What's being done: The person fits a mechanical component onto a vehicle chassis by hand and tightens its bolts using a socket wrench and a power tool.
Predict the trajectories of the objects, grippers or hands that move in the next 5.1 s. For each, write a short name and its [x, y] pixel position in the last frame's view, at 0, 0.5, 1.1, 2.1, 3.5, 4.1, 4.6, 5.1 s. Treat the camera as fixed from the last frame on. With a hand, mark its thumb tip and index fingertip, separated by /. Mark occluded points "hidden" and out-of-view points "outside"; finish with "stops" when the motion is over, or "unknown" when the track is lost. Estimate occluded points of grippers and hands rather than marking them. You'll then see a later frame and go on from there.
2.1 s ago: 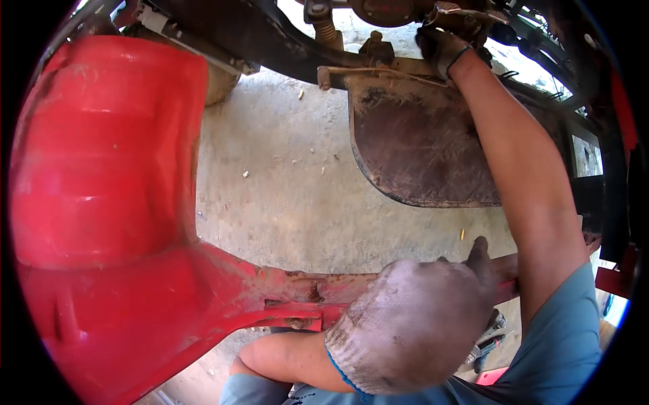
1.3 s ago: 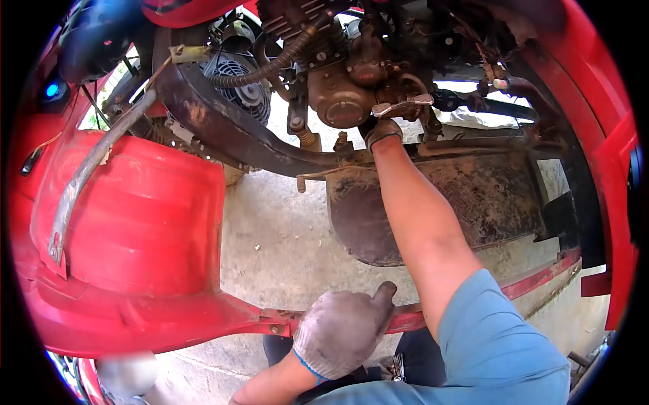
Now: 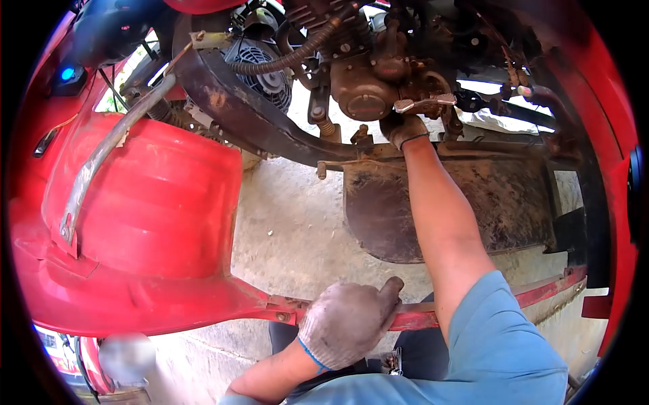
left hand: [393, 306]/[394, 286] [394, 305]/[393, 286] [395, 303]/[395, 286] [361, 296]/[369, 279] [395, 295]/[373, 290] [396, 295]/[377, 289] [397, 298]/[374, 295] [396, 303]/[376, 296]
right hand: [403, 98]/[394, 89] [405, 99]/[397, 89] [406, 99]/[397, 87] [377, 306]/[381, 282] [436, 69]/[439, 68] [432, 74]/[433, 69] [423, 72]/[423, 67] [420, 77]/[423, 70]

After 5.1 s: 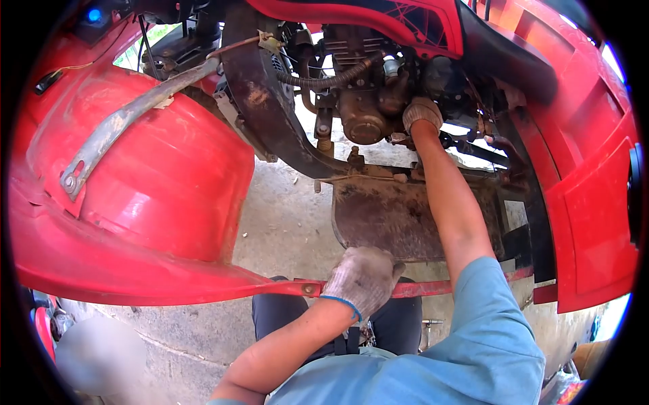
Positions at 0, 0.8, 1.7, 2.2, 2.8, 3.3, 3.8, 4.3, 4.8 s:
long steel socket extension bar: [434, 322] [434, 322] [434, 322] [434, 322] [432, 327] [410, 316] [409, 261] [410, 216] [413, 193]
left hand: [404, 269]/[384, 270] [398, 267]/[383, 272] [381, 283]/[386, 277] [387, 278]/[378, 269] [409, 307]/[407, 301] [403, 305]/[399, 303] [410, 268]/[411, 264] [420, 230]/[417, 233] [409, 217]/[421, 201]
right hand: [412, 118]/[415, 112] [413, 115]/[415, 110] [490, 228]/[491, 214] [415, 329]/[412, 333] [414, 322]/[411, 326] [411, 297]/[415, 298] [422, 267]/[423, 255] [484, 293]/[480, 285] [480, 246]/[477, 239]

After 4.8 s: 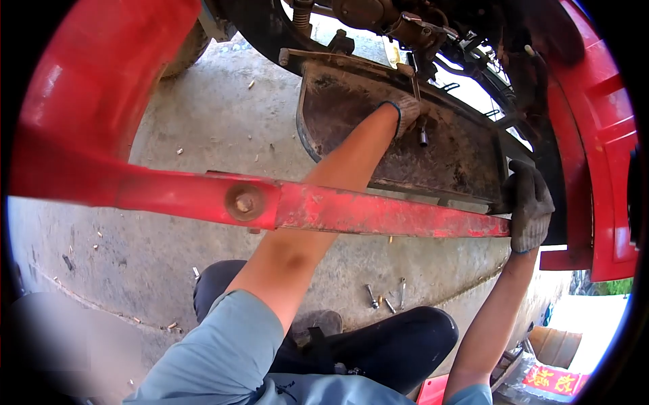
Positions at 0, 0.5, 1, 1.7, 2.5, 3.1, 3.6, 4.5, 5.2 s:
long steel socket extension bar: [418, 96] [415, 94] [413, 93] [410, 90] [414, 76] [410, 85] [409, 86] [417, 87] [424, 94]
left hand: [401, 133]/[419, 116] [406, 125]/[414, 112] [402, 130]/[412, 115] [421, 116]/[415, 110] [417, 102]/[408, 115] [418, 116]/[408, 120] [420, 114]/[416, 116] [429, 112]/[424, 117] [411, 98]/[407, 106]
right hand: [528, 171]/[519, 163] [532, 170]/[521, 164] [526, 181]/[523, 163] [557, 240]/[544, 249] [426, 140]/[408, 134] [409, 125]/[411, 127] [407, 127]/[409, 134] [422, 138]/[414, 133] [468, 320]/[470, 313]

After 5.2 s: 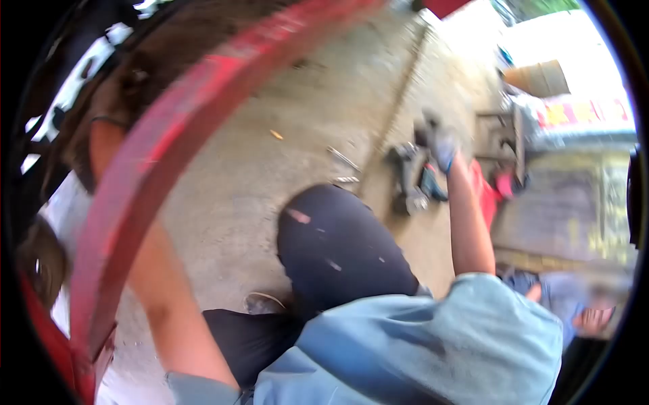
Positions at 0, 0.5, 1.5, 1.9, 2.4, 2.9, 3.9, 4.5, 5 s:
long steel socket extension bar: [113, 61] [117, 61] [119, 57] [118, 58] [113, 63] [112, 63] [126, 51] [125, 53] [167, 61]
black cordless impact wrench: [410, 179] [410, 161] [198, 110] [173, 119] [182, 102] [186, 99] [190, 83] [183, 103] [273, 148]
left hand: [127, 57]/[138, 61] [136, 58]/[138, 73] [136, 53]/[142, 71] [133, 53]/[140, 71] [130, 57]/[136, 75] [127, 54]/[133, 73] [136, 70]/[143, 55] [153, 66]/[154, 67] [207, 102]/[202, 87]
right hand: [423, 127]/[419, 118] [400, 169]/[401, 171] [226, 97]/[199, 71] [200, 107]/[170, 76] [200, 88]/[179, 65] [206, 85]/[196, 65] [208, 64]/[200, 52] [209, 79]/[194, 64] [276, 131]/[264, 111]

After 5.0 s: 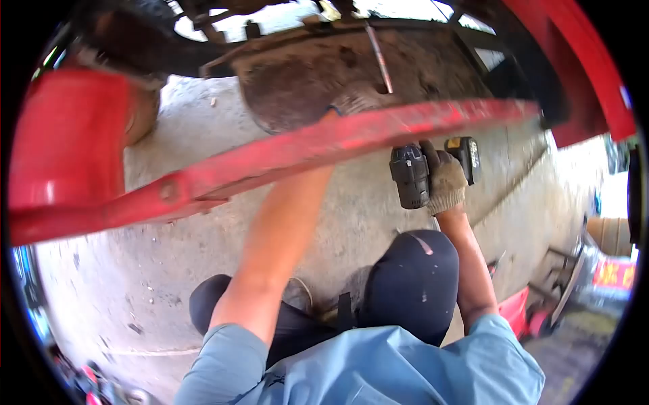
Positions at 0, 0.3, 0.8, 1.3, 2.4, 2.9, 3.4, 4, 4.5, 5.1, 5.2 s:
long steel socket extension bar: [382, 67] [434, 161] [489, 225] [496, 247] [497, 235] [496, 233] [505, 226] [511, 132] [468, 136] [504, 143] [503, 102]
black cordless impact wrench: [416, 175] [451, 235] [488, 295] [478, 311] [478, 293] [479, 291] [492, 293] [541, 279] [540, 283] [562, 272] [572, 270]
short chrome socket: hidden hidden [420, 243] [420, 243] [420, 243] [421, 242] [488, 232] hidden outside [427, 30] outside
left hand: [400, 115]/[397, 102] [441, 186]/[443, 189] [407, 233]/[404, 231] [433, 233]/[429, 230] [409, 231]/[411, 228] [415, 236]/[413, 234] [474, 232]/[473, 227] [585, 128]/[564, 46] [409, 47]/outside outside outside
right hand: [423, 165]/[424, 147] [443, 227]/[448, 209] [476, 288]/[490, 275] [469, 300]/[482, 292] [467, 286]/[477, 278] [467, 286]/[479, 276] [484, 283]/[497, 273] [521, 264]/[532, 260] [524, 265]/[529, 267] [543, 285]/[543, 268] [534, 272]/[542, 258]

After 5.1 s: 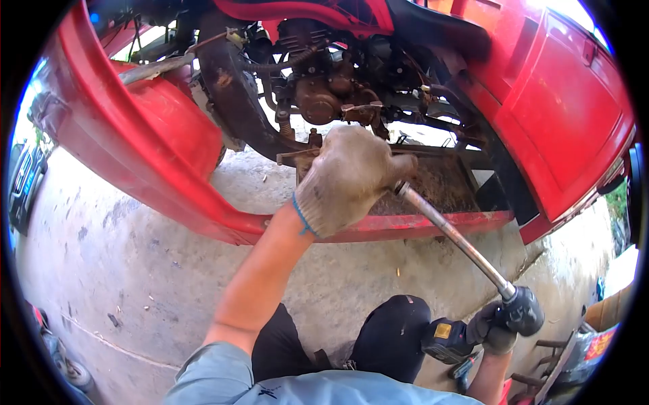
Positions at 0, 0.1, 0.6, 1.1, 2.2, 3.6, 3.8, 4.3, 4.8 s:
long steel socket extension bar: [456, 238] [457, 213] [386, 127] [378, 133] [377, 130] [375, 131] [374, 127] [451, 125] [414, 167]
black cordless impact wrench: [504, 319] [513, 317] [427, 196] [410, 193] [408, 187] [404, 183] [403, 181] [497, 254] [477, 249]
short chrome socket: [399, 187] [392, 166] [365, 90] [362, 102] [360, 97] [362, 105] [360, 99] [399, 64] [370, 134]
left hand: [388, 174]/[401, 155] [393, 151]/[399, 123] [389, 102]/[392, 107] [368, 156]/[374, 131] [366, 147]/[372, 123] [367, 150]/[371, 129] [370, 143]/[376, 128] [446, 148]/[443, 158] [383, 175]/[388, 165]
right hand: [487, 329]/[487, 318] [480, 320]/[485, 310] [436, 196]/[431, 165] [421, 192]/[414, 162] [415, 186]/[414, 163] [415, 179]/[413, 168] [417, 171]/[413, 160] [481, 238]/[486, 218] [465, 239]/[471, 225]

